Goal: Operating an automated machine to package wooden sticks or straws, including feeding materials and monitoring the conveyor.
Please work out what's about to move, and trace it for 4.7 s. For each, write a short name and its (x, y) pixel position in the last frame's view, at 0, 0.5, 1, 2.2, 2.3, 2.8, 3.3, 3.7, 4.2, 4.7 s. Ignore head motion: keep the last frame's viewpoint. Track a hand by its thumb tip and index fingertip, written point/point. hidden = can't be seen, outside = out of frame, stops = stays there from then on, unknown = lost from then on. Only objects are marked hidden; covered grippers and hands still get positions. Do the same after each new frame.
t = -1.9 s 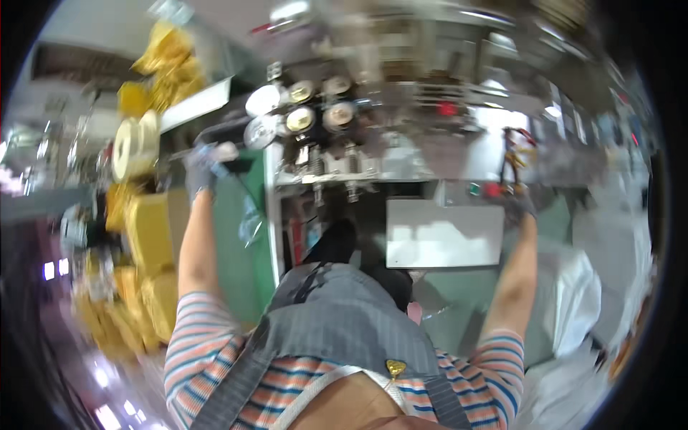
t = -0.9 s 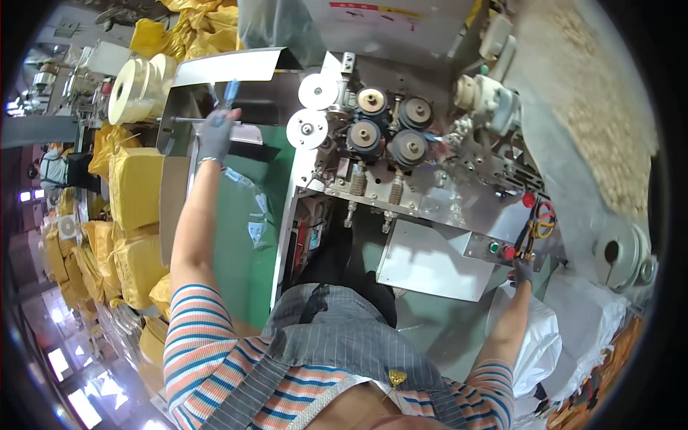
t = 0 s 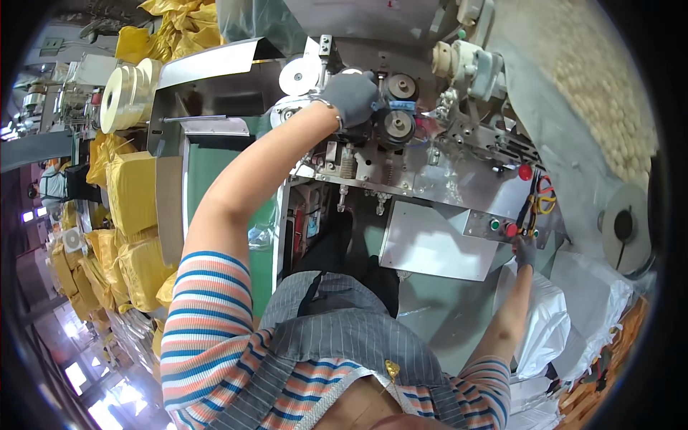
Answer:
blue-printed plastic wrapper strip: (398, 105) (396, 97) (344, 94) (261, 137) (260, 137) (255, 131) (271, 147) (305, 275) (288, 372) (163, 361)
left hand: (368, 102)/(369, 97) (365, 91)/(361, 87) (330, 104)/(320, 100) (276, 89)/(265, 84) (272, 87)/(261, 83) (261, 91)/(250, 89) (283, 150)/(281, 153) (285, 277)/(309, 277) (256, 378)/(251, 361) (161, 349)/(161, 347)
right hand: (518, 236)/(522, 234) (520, 238)/(525, 234) (519, 240)/(534, 229) (516, 240)/(531, 227) (516, 242)/(532, 227) (517, 243)/(534, 229) (515, 242)/(533, 230) (407, 272)/(429, 241) (305, 363)/(302, 360) (229, 291)/(232, 283)

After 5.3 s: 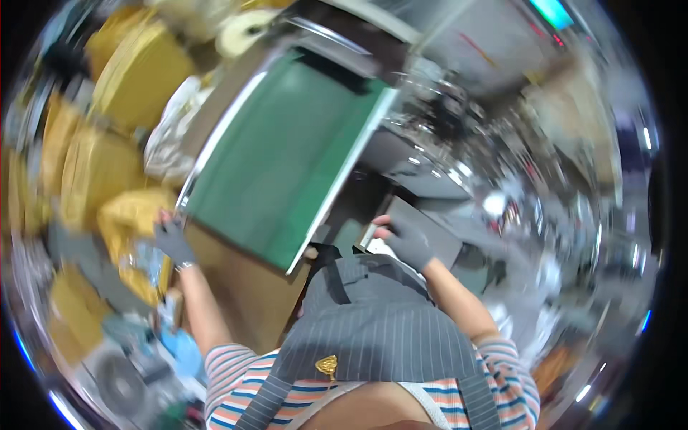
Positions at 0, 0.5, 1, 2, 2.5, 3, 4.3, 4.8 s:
left hand: (167, 214)/(166, 208) (481, 124)/(482, 121) (469, 124)/(474, 115) (465, 112)/(465, 107) (461, 109)/(468, 105) (468, 109)/(475, 109) (458, 103)/(459, 100) (451, 98)/(445, 90)
right hand: (381, 232)/(378, 225) (471, 296)/(468, 292) (458, 286)/(454, 283) (453, 284)/(450, 281) (486, 247)/(497, 241) stops

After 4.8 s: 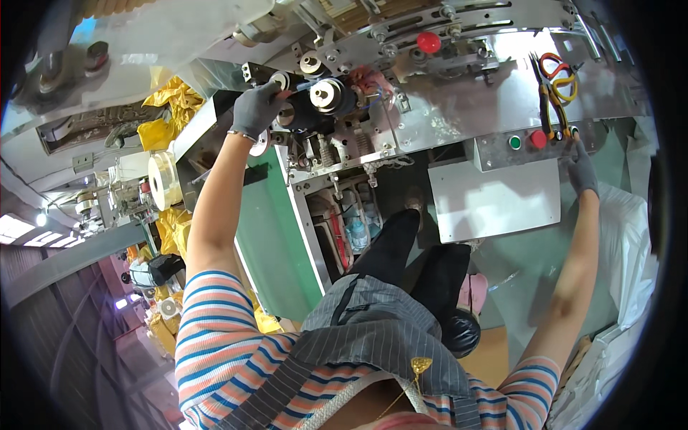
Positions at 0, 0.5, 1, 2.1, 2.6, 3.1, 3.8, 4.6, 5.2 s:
blue-printed plastic wrapper strip: (299, 87) (297, 98) (287, 109) (264, 135) (265, 142) (242, 141) (235, 144) (235, 144) (251, 134)
left hand: (289, 94)/(279, 95) (276, 111)/(272, 111) (256, 123)/(245, 115) (233, 144)/(231, 146) (232, 150)/(230, 152) (228, 166)/(213, 157) (360, 281)/(358, 275) (333, 274)/(330, 270) (258, 129)/(258, 126)
right hand: (570, 161)/(575, 132) (573, 163)/(576, 131) (576, 158)/(581, 128) (578, 151)/(581, 137) (583, 159)/(590, 138) (534, 101)/(545, 78) (550, 86)/(553, 82) unknown

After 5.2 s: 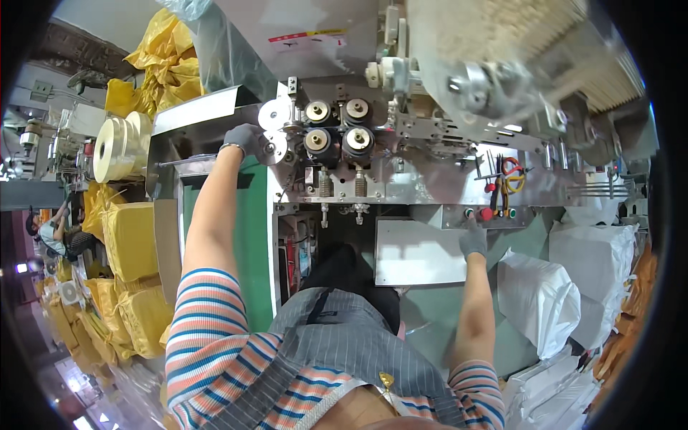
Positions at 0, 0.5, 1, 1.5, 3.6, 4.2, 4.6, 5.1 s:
blue-printed plastic wrapper strip: (242, 140) (259, 138) (262, 138) (194, 149) (241, 364) (206, 323) (224, 358) (207, 358)
pair of wooden chopsticks: hidden hidden hidden hidden (243, 212) (245, 334) (227, 360) (200, 357)
pair of wooden chopsticks: hidden hidden hidden hidden (209, 231) (211, 296) (242, 318) (223, 305)
left hand: (259, 139)/(257, 136) (250, 138)/(248, 140) (254, 140)/(256, 139) (176, 161)/(175, 163) (246, 362)/(260, 359) (205, 321)/(213, 312) (235, 370)/(244, 364) (216, 372)/(230, 371)
right hand: (466, 235)/(472, 213) (467, 238)/(473, 218) (466, 239)/(474, 217) (467, 240)/(475, 216) (260, 223)/(266, 212) (253, 335)/(256, 329) (205, 351)/(213, 344) (180, 355)/(188, 349)

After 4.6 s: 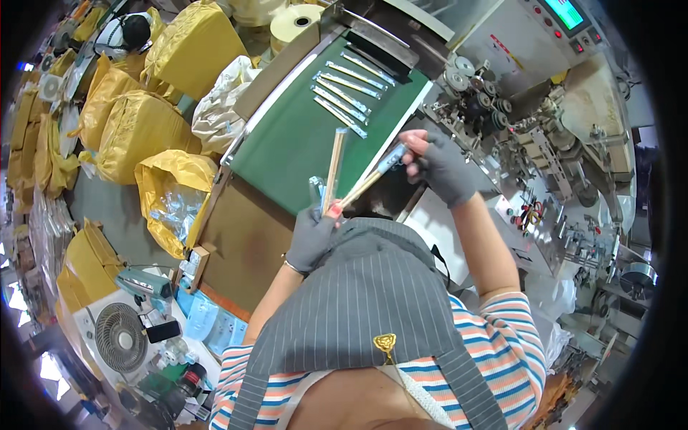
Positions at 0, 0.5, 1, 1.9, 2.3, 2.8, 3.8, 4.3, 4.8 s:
blue-printed plastic wrapper strip: (316, 190) (330, 170) (389, 141) (386, 160) (334, 145) (378, 120) (264, 205) (231, 233) hidden
pair of wooden chopsticks: (371, 180) (388, 146) (436, 114) (443, 133) (439, 101) hidden hidden hidden hidden
pair of wooden chopsticks: (334, 170) (342, 141) (386, 118) (406, 119) (303, 98) (353, 105) (321, 158) (210, 213) hidden
bundle of wrapped chopsticks: (346, 95) (346, 95) (346, 95) (346, 95) (346, 95) (346, 95) (346, 95) (346, 95) (314, 157)
left hand: (341, 207)/(346, 208) (358, 184)/(368, 195) (414, 153)/(423, 159) (403, 171)/(417, 199) (352, 145)/(366, 160) (393, 134)/(394, 146) (357, 166)/(364, 175) (201, 211)/(214, 216) (203, 266)/(200, 263)
right hand: (407, 142)/(399, 146) (404, 119)/(394, 125) (437, 88)/(428, 94) (471, 63)/(454, 67) (483, 57)/(472, 60) unknown

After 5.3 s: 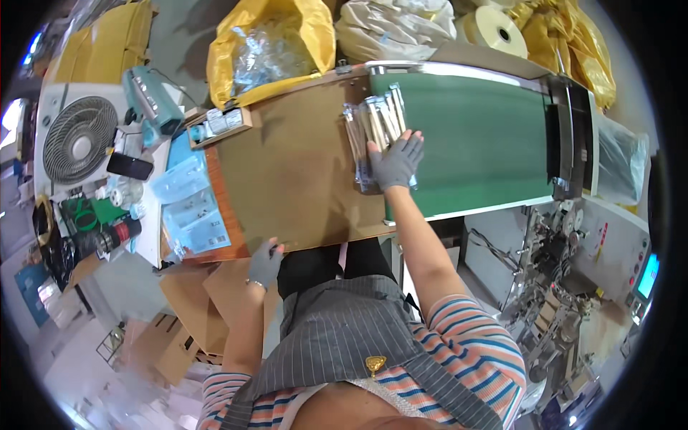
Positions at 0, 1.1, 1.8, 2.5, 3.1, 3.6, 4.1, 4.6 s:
bundle of wrapped chopsticks: (378, 131) (315, 176) (171, 226) (168, 229) stops
left hand: (278, 248)/(273, 243) (282, 216)/(255, 191) (179, 236)/(166, 236) (180, 232)/(171, 228) (280, 249)/(276, 239) (280, 209)/(269, 195) stops
right hand: (374, 144)/(414, 131) (293, 182)/(288, 171) (270, 259)/(267, 242) (283, 228)/(282, 224) (316, 211)/(321, 203) (315, 212)/(328, 195) stops

